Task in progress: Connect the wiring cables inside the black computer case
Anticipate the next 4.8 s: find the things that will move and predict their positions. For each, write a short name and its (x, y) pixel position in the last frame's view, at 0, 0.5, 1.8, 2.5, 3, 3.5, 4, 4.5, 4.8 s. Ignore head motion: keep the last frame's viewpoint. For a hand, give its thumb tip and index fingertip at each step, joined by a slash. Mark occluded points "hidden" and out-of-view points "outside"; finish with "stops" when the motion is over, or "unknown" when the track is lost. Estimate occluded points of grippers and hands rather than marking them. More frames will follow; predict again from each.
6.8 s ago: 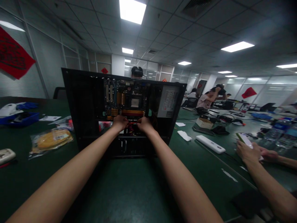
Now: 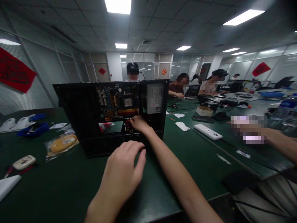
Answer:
bundle of red, yellow and black power cables: (129, 125) (129, 123) (130, 127) (134, 129) (129, 122) (123, 121) (123, 124) stops
left hand: (137, 150)/(138, 145) (129, 122)/(128, 121) (127, 117)/(128, 119) (132, 124)/(132, 127) (128, 114)/(129, 118) (119, 110)/(122, 117) (123, 111)/(125, 118) (124, 114)/(125, 117) (123, 114)/(124, 118)
right hand: (129, 120)/(131, 123) (130, 118)/(129, 120) (130, 129)/(132, 131) (137, 135)/(138, 135) (130, 114)/(132, 123) (125, 117)/(129, 127) (124, 125)/(121, 119) (128, 114)/(128, 113) (127, 117)/(127, 116)

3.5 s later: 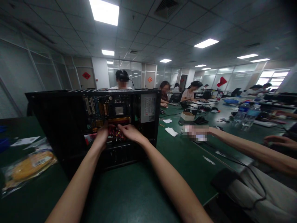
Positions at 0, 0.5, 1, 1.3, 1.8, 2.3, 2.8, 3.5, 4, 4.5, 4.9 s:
bundle of red, yellow and black power cables: (115, 132) (116, 135) (118, 132) (117, 133) (120, 134) stops
left hand: (111, 120)/(114, 127) (116, 121)/(116, 129) (117, 124)/(117, 127) (115, 124)/(116, 128) (117, 130)/(117, 136) (117, 133)/(116, 138) (117, 134)/(118, 136) (116, 134)/(117, 134) (117, 132)/(115, 134) (120, 130)/(116, 133) (117, 131)/(116, 133)
right hand: (117, 127)/(122, 137) (117, 137)/(113, 130) (121, 124)/(120, 122) (119, 127)/(119, 126) (121, 129)/(123, 128) (125, 131)/(123, 132) stops

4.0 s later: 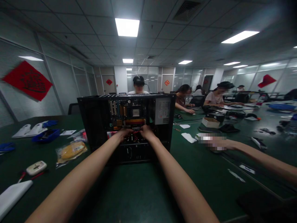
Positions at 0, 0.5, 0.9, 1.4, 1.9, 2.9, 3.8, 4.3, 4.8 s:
right hand: (141, 132)/(138, 132) (141, 133)/(139, 133) (141, 133)/(139, 133) (141, 132)/(139, 132) (141, 131)/(140, 133) (136, 131)/(135, 131) (136, 129)/(135, 130) (136, 130)/(135, 130) (136, 125)/(136, 127)

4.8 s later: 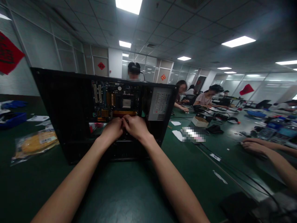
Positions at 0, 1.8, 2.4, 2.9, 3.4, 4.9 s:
smartphone with lit screen: (193, 135) hidden outside outside stops

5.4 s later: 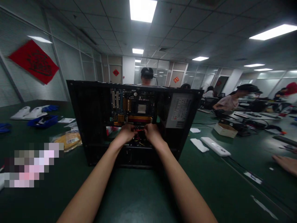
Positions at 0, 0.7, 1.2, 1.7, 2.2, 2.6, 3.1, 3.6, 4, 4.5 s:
left hand: (136, 133)/(138, 131) (137, 132)/(137, 131) (137, 132)/(137, 130) (135, 132)/(137, 130) (138, 131)/(137, 133) (139, 133)/(137, 134) (138, 125)/(138, 117) (133, 120)/(137, 117) (134, 121)/(139, 118) (134, 127)/(137, 128)
right hand: (145, 130)/(143, 130) (145, 130)/(145, 132) (145, 130)/(146, 132) (142, 136)/(143, 138) (142, 135)/(142, 138) (146, 134)/(146, 135) (145, 127)/(141, 119) (143, 125)/(140, 119) (144, 126)/(140, 119) (144, 130)/(143, 128)

